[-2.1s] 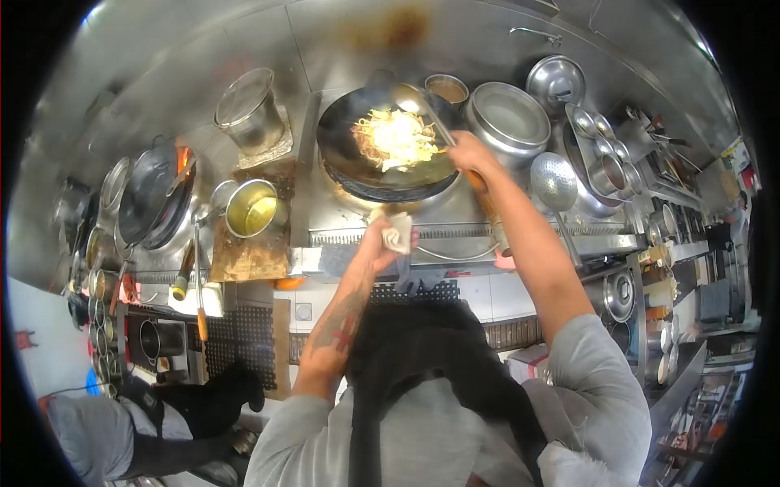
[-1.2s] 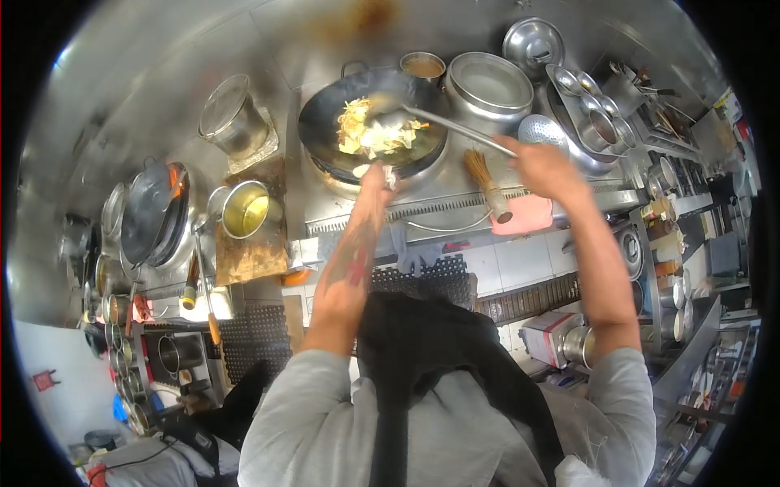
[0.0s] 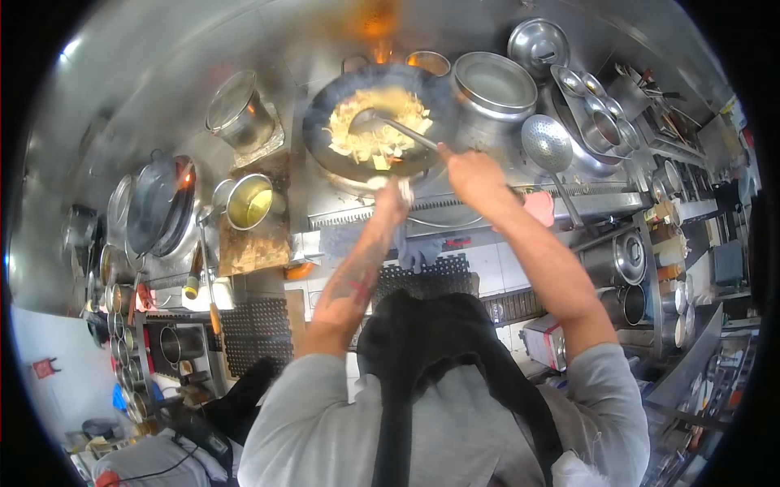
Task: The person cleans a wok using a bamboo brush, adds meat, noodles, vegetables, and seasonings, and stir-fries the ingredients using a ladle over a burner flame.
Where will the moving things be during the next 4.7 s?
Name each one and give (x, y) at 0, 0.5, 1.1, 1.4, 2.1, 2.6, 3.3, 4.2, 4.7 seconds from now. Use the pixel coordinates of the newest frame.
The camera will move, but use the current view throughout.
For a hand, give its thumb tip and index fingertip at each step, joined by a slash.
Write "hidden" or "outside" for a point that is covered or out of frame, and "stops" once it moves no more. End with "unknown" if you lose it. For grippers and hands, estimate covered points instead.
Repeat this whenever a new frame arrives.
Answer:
black wok: (379, 124) (374, 124) (365, 115) (365, 115) (380, 122) stops
long metal ladle with wooden handle: (414, 135) (439, 162) (442, 134) (435, 115) (434, 147) (432, 67) (519, 102) (519, 201) (522, 216)
small white cloth: (397, 187) (388, 166) (369, 223) (365, 229) (360, 230) stops
left hand: (394, 173)/(400, 172) (381, 151)/(388, 151) (368, 221)/(353, 225) (359, 214)/(336, 212) (417, 163)/(409, 164) (416, 179)/(402, 170) (413, 201)/(407, 197) (423, 293)/(426, 278) (433, 297)/(437, 286)
right hand: (466, 168)/(447, 145) (460, 233)/(461, 205) (470, 170)/(462, 149) (439, 128)/(440, 116) (466, 190)/(462, 183) (444, 74)/(441, 73) (528, 109)/(524, 112) (535, 254)/(544, 242) (462, 384)/(456, 383)

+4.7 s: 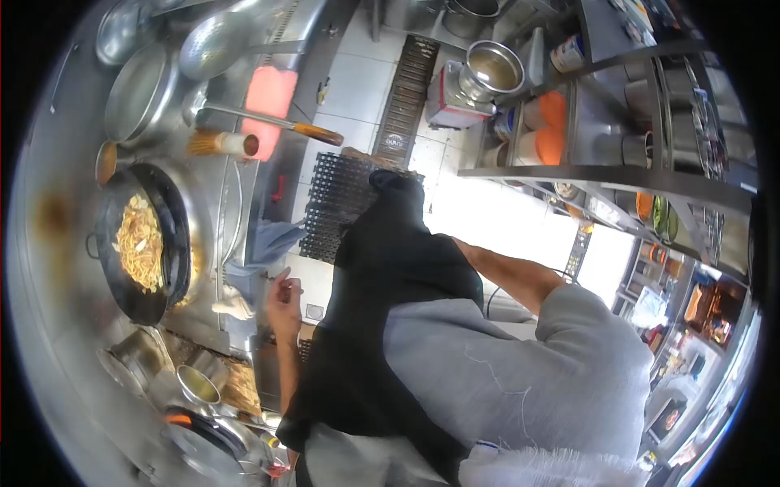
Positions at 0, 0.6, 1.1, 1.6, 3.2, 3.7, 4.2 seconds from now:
long metal ladle with wooden handle: (262, 118) (262, 118) (262, 118) (262, 118) (354, 35) (519, 90) (534, 94)
left hand: (299, 284)/(291, 270) (322, 259)/(316, 247) (316, 224)/(308, 214) (345, 277)/(338, 278) (307, 273)/(308, 271) (321, 243)/(319, 243) (346, 227)/(343, 220)
right hand: (431, 254)/(428, 257) (468, 262)/(463, 263) (500, 228)/(482, 219) (344, 173)/(334, 167) (384, 126)/(376, 121) (521, 114)/(520, 120) (555, 122)/(551, 121)

